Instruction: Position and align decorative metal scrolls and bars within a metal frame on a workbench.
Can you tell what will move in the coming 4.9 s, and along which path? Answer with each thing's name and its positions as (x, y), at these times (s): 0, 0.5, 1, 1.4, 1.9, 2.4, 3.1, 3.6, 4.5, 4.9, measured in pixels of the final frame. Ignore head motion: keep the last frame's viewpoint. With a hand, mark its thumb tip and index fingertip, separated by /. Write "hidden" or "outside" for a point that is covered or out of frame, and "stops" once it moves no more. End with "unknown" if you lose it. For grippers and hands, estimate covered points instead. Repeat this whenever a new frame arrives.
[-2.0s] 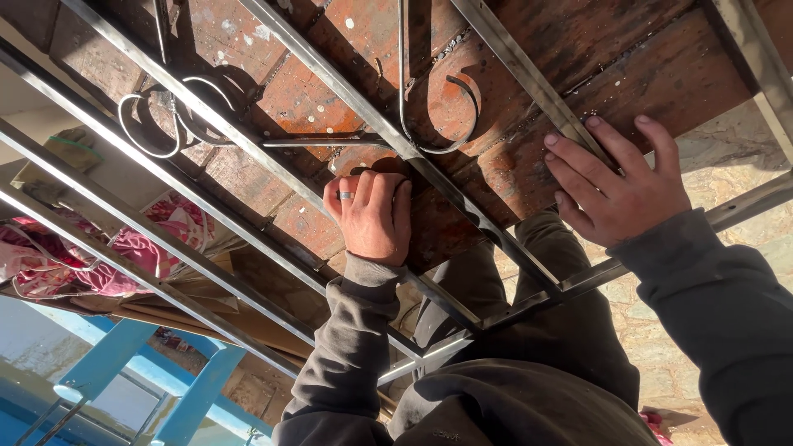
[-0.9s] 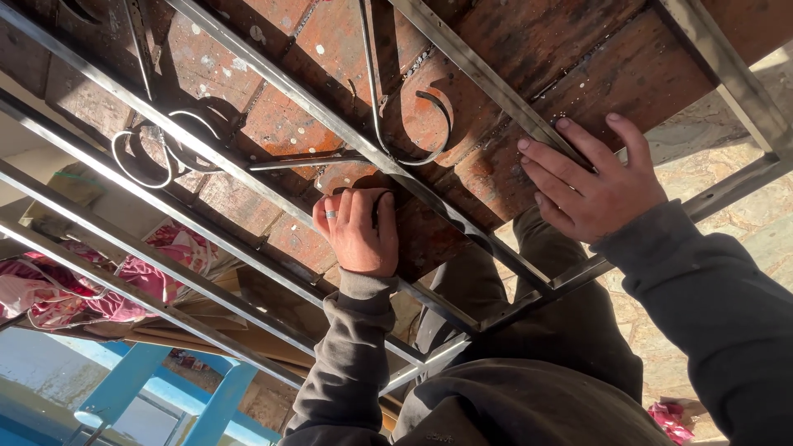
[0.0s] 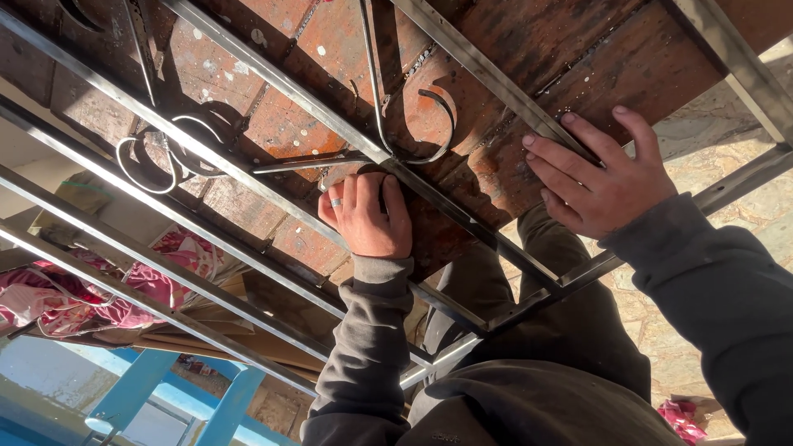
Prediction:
left hand: (391, 181)/(388, 181) (394, 183)/(389, 182) (394, 187)/(390, 185) (397, 196)/(394, 193) (395, 202)/(393, 199) (396, 200)/(392, 194) (393, 203)/(389, 198) (387, 212)/(384, 204) (386, 228)/(381, 218) (342, 271)/(337, 262)
right hand: (546, 193)/(536, 159) (550, 198)/(537, 159) (549, 198)/(538, 162) (551, 194)/(540, 158) (555, 197)/(542, 157) (553, 192)/(542, 155) (554, 189)/(541, 152) (554, 187)/(541, 153) (561, 191)/(544, 154) (564, 205)/(552, 170)

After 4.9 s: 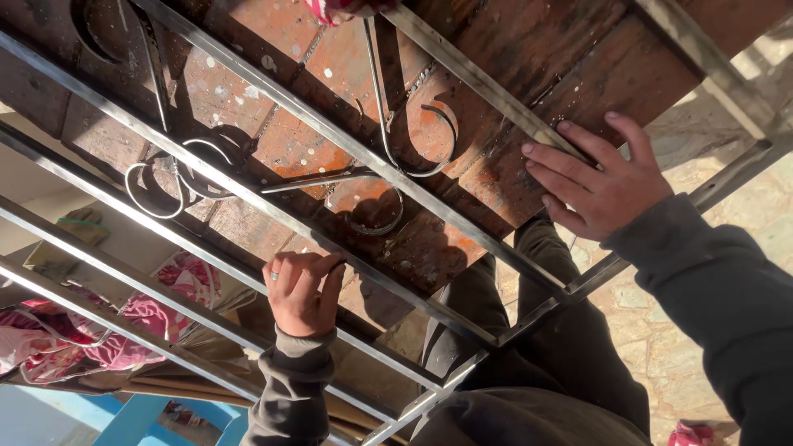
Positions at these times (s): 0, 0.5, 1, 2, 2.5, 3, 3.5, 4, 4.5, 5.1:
pink and white checked rag: (349, 10) (318, 28) (318, 244) (368, 207) (398, 73) stops
small thin metal scraping tool: (338, 263) (393, 335) (379, 371) (383, 363) (390, 343) (374, 240) (391, 229) (384, 236) stops
left hand: (347, 267)/(342, 256) (402, 341)/(387, 331) (387, 363)/(366, 365) (390, 357)/(370, 359) (403, 342)/(379, 346) (384, 245)/(363, 242) (397, 230)/(381, 228) (388, 238)/(373, 236) (394, 238)/(378, 233) (392, 232)/(376, 230)
right hand: (549, 196)/(535, 164) (346, 62)/(339, 11) (341, 286)/(306, 285) (415, 242)/(390, 235) (538, 58)/(542, 38) (609, 115)/(617, 57) (631, 105)/(634, 101) (633, 108)/(632, 93) (635, 114)/(643, 88) (629, 113)/(631, 70)

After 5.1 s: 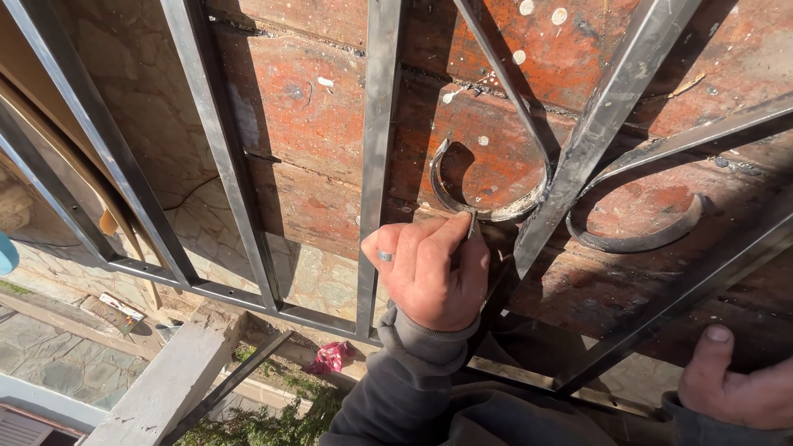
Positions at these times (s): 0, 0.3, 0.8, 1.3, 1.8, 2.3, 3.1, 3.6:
small thin metal scraping tool: (471, 225) (502, 225) (529, 208) (540, 198) (563, 159) (574, 142) (572, 122) (586, 156)
left hand: (472, 226)/(474, 216) (494, 224)/(498, 213) (507, 221)/(521, 212) (521, 206)/(530, 196) (560, 172)/(556, 159) (574, 152)/(547, 165) (566, 147)/(570, 129) (564, 161)/(569, 143)
right hand: (715, 342)/(772, 328) (718, 333)/(758, 309) (726, 334)/outside (717, 327)/outside (727, 335)/outside (723, 335)/outside (711, 330)/outside (709, 325)/outside

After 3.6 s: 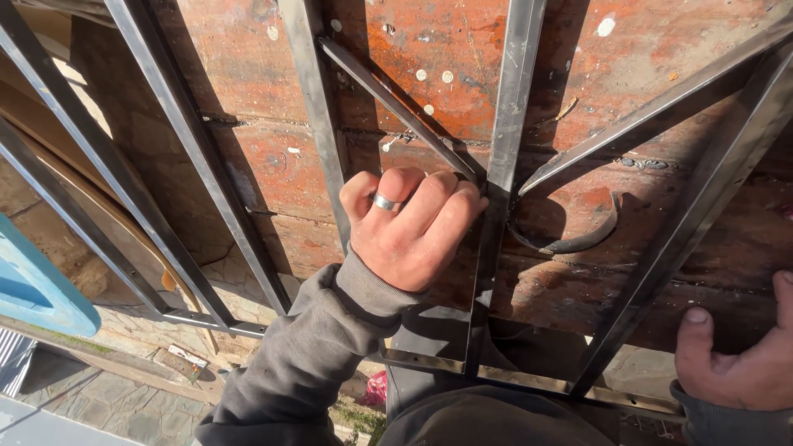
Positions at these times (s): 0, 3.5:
left hand: (470, 196)/(461, 185) (315, 363)/(321, 351)
right hand: (698, 314)/(779, 287) (664, 338)/(735, 323)

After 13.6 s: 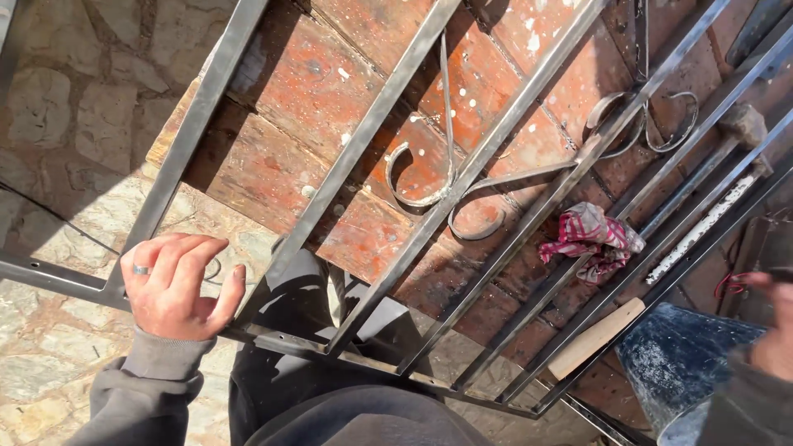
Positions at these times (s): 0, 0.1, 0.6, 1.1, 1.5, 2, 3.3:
small thin metal scraping tool: (758, 278) (579, 208) (416, 127) (417, 129) (423, 146) (428, 146) (443, 55)
left hand: (236, 260)/(222, 240) (228, 268)/(212, 248) (209, 266)/(194, 246) (206, 253)/(193, 238) (206, 249)/(192, 234) (205, 255)/(194, 237) (232, 292)/(229, 275)
right hand: (746, 284)/(751, 271) (586, 212)/(585, 194) (435, 131)/(419, 120) (435, 122)/(421, 122) (437, 145)/(426, 144) (435, 157)/(432, 136) (450, 54)/(443, 54)

